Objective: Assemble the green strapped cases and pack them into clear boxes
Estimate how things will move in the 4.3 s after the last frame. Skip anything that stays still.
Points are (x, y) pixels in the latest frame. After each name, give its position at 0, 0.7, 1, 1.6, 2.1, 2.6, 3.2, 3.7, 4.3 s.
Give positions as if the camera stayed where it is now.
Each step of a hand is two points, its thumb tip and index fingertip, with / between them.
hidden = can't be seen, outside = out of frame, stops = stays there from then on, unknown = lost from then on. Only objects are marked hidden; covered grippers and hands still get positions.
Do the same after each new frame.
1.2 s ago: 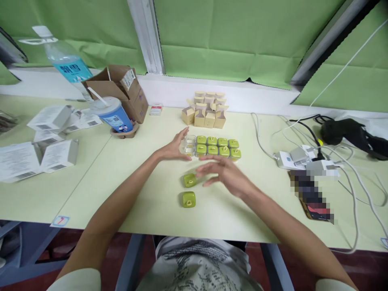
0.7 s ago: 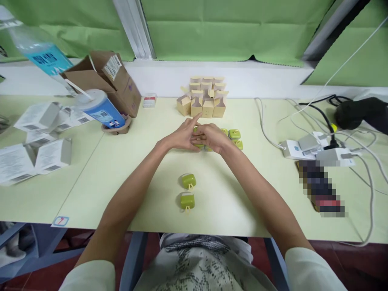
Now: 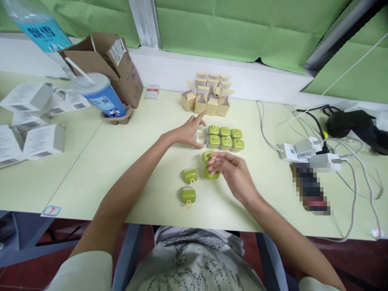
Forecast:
green strapped case: (209, 158) (206, 175) stops
green strapped case: (210, 171) (212, 196) stops
green strapped case: (213, 130) (213, 130) (215, 127) (217, 125) (221, 166) (223, 175) stops
green strapped case: (214, 141) (214, 141) (215, 140) (218, 138) (222, 180) (226, 190) stops
green strapped case: (225, 132) (225, 132) (225, 132) (225, 132) (225, 132) (225, 132) (228, 133) (231, 125) (241, 170)
green strapped case: (226, 142) (226, 142) (226, 142) (226, 142) (226, 142) (226, 142) (229, 142) (233, 137) (244, 184)
left hand: (201, 149)/(210, 111) (214, 154)/(221, 109) (214, 151)/(219, 106) (214, 151)/(219, 106) (213, 150)/(219, 108) (219, 156)/(225, 108) (224, 150)/(232, 109) (223, 151)/(230, 111) (226, 154)/(233, 115)
right hand: (216, 164)/(211, 156) (236, 137)/(233, 127) (216, 130)/(216, 124) (224, 125)/(226, 121) (229, 171)/(226, 170) (253, 150)/(248, 148) (230, 128)/(231, 125) (239, 123)/(240, 124) (250, 174)/(244, 172)

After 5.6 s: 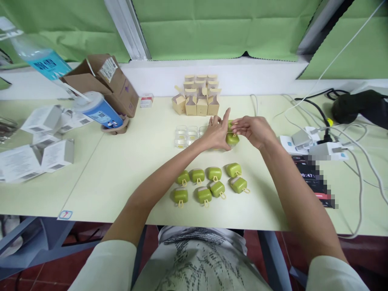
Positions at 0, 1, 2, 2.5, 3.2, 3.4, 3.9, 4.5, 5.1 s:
green strapped case: (231, 126) (260, 166) (251, 165) stops
green strapped case: (232, 139) (255, 178) stops
left hand: (228, 149)/(230, 106) (188, 150)/(174, 119) (195, 150)/(179, 122) (197, 146)/(181, 120) (196, 147)/(180, 120) (193, 146)/(179, 121) stops
right hand: (239, 123)/(236, 121) (268, 166)/(270, 162) (215, 150)/(220, 124) (219, 145)/(220, 130) (209, 145)/(209, 128) (209, 142)/(207, 131) (205, 146)/(200, 145) (208, 147)/(206, 147) (223, 138)/(220, 129)

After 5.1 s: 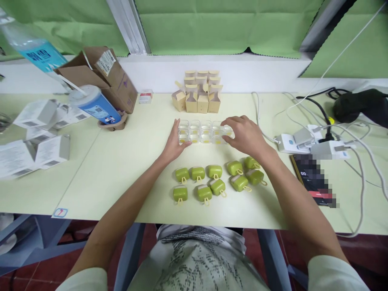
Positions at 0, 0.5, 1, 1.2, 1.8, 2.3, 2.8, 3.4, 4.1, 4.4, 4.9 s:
right hand: (223, 136)/(220, 126) (219, 142)/(226, 120) (225, 144)/(229, 120) (224, 143)/(226, 124) (239, 129)/(229, 121) (231, 132)/(220, 128) (229, 131)/(220, 121) (211, 139)/(206, 126) (209, 139)/(208, 128) (209, 140)/(208, 128) (221, 137)/(217, 123)

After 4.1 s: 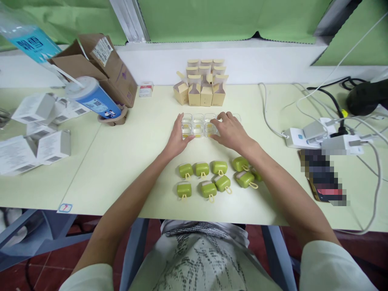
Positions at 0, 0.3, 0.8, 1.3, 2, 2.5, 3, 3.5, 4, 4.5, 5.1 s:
green strapped case: (186, 170) (186, 170) (186, 170) (186, 170) (186, 170) (186, 170) (186, 170) (186, 170) (186, 164) (194, 142) (200, 151)
left hand: (196, 136)/(183, 113) (196, 136)/(183, 113) (199, 136)/(183, 113) (199, 136)/(183, 113) (198, 138)/(181, 112) (197, 138)/(181, 113) (197, 139)/(182, 113) (195, 135)/(180, 109) (182, 175)/(188, 163) (191, 150)/(194, 134) (198, 156)/(203, 147)
right hand: (213, 134)/(212, 122) (213, 134)/(212, 122) (226, 132)/(222, 117) (225, 135)/(218, 119) (240, 136)/(234, 116) (237, 132)/(232, 113) (226, 123)/(219, 121) (226, 123)/(219, 118) (203, 175)/(202, 177) (191, 151)/(193, 139) (198, 150)/(195, 142)

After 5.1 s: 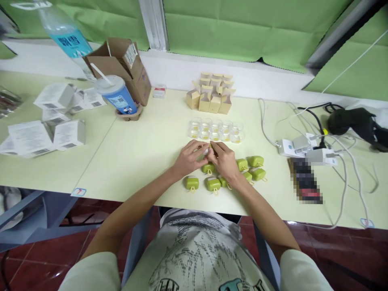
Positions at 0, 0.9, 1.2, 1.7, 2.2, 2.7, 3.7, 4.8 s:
green strapped case: (209, 150) (196, 144) (195, 142) (204, 142) (198, 142) (198, 143) (201, 142) hidden
green strapped case: (208, 168) (208, 168) (208, 168) (208, 168) (208, 168) (208, 168) (208, 168) (195, 140)
small white insert: (206, 151) (181, 133) (181, 132) (212, 132) (248, 127) (246, 128) (247, 128) (250, 128)
left hand: (207, 154)/(213, 147) (184, 134)/(183, 129) (185, 135)/(183, 129) (207, 146)/(205, 135) (197, 151)/(202, 142) (198, 149)/(203, 141) (199, 156)/(210, 154) (201, 149)/(195, 136)
right hand: (209, 148)/(205, 142) (202, 145)/(194, 141) (198, 145)/(193, 143) (209, 137)/(205, 130) (248, 132)/(244, 126) (247, 132)/(245, 125) (246, 133)/(244, 125) (191, 141)/(192, 138)

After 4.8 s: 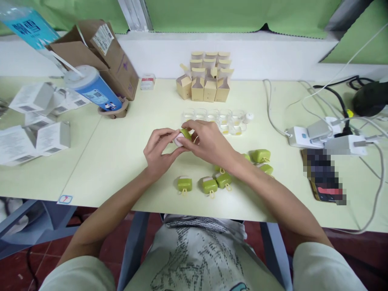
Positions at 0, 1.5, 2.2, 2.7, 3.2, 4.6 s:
green strapped case: (185, 136) hidden hidden (190, 138) (188, 136) (194, 144)
small pale pink insert: (179, 140) (177, 136) (182, 136) (180, 136) (180, 138) (191, 163)
left hand: (189, 147)/(181, 132) (180, 140)/(179, 128) (185, 142)/(185, 131) (181, 143)/(181, 130) (189, 147)/(183, 127) (176, 140)/(180, 138)
right hand: (177, 138)/(179, 135) (182, 135)/(173, 124) (186, 133)/(184, 141) (179, 134)/(181, 133) (182, 136)/(178, 135) (187, 155)/(189, 146)

